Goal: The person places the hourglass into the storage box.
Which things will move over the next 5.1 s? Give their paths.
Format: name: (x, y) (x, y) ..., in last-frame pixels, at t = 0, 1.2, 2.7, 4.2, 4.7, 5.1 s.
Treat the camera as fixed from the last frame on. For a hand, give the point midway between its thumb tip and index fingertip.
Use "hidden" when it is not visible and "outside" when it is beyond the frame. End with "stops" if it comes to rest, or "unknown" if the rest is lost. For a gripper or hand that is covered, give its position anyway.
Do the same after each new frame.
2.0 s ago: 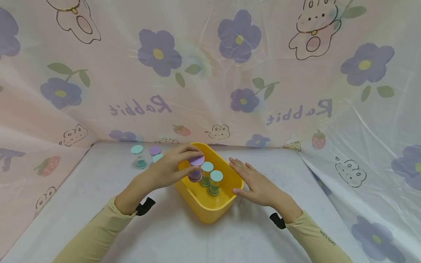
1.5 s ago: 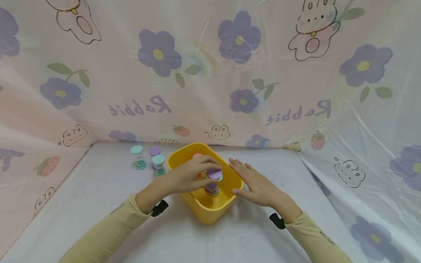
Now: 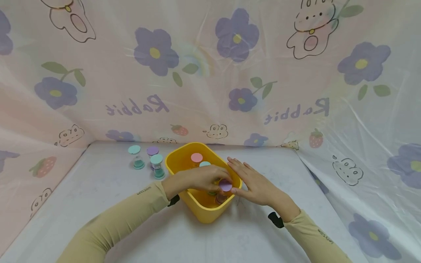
teal hourglass: (136, 157) (136, 157) (136, 157) (129, 146) (145, 142) (163, 146)
left hand: (230, 190) (200, 160) (136, 149) (129, 137) (145, 134) (165, 139)

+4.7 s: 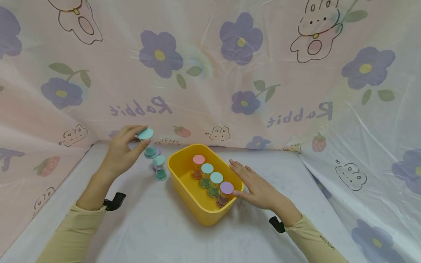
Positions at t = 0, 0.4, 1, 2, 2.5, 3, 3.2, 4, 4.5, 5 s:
teal hourglass: (148, 143) (166, 147) (185, 164) (188, 173) stops
left hand: (148, 135) (168, 140) (189, 159) (191, 170) (191, 169) (189, 161) (183, 154) (153, 147) (153, 152) (156, 152)

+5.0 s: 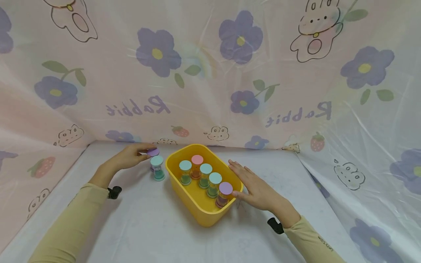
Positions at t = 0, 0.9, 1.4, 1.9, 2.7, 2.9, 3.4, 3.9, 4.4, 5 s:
purple hourglass: (153, 156) (152, 155) (150, 151) (150, 145) (161, 144) (166, 147) (183, 160) (194, 176) (194, 180) (194, 182)
left hand: (154, 152) (152, 149) (150, 143) (150, 137) (162, 136) (167, 139) (184, 153) (198, 171) (198, 176) (197, 178)

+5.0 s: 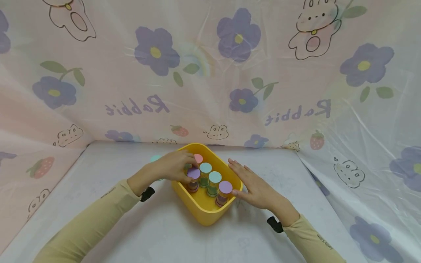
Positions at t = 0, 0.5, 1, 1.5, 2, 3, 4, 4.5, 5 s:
left hand: (196, 177) (197, 177) (196, 175) (192, 163) (172, 150) (160, 162) (158, 162) (154, 155) (151, 148)

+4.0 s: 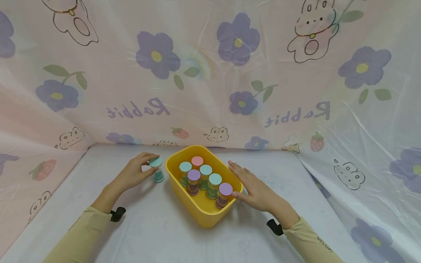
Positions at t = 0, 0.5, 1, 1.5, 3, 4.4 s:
teal hourglass: (157, 169) (153, 163) (151, 156) (153, 152) (187, 166) (203, 189)
left hand: (159, 164) (155, 157) (152, 150) (153, 145) (191, 160) (207, 187)

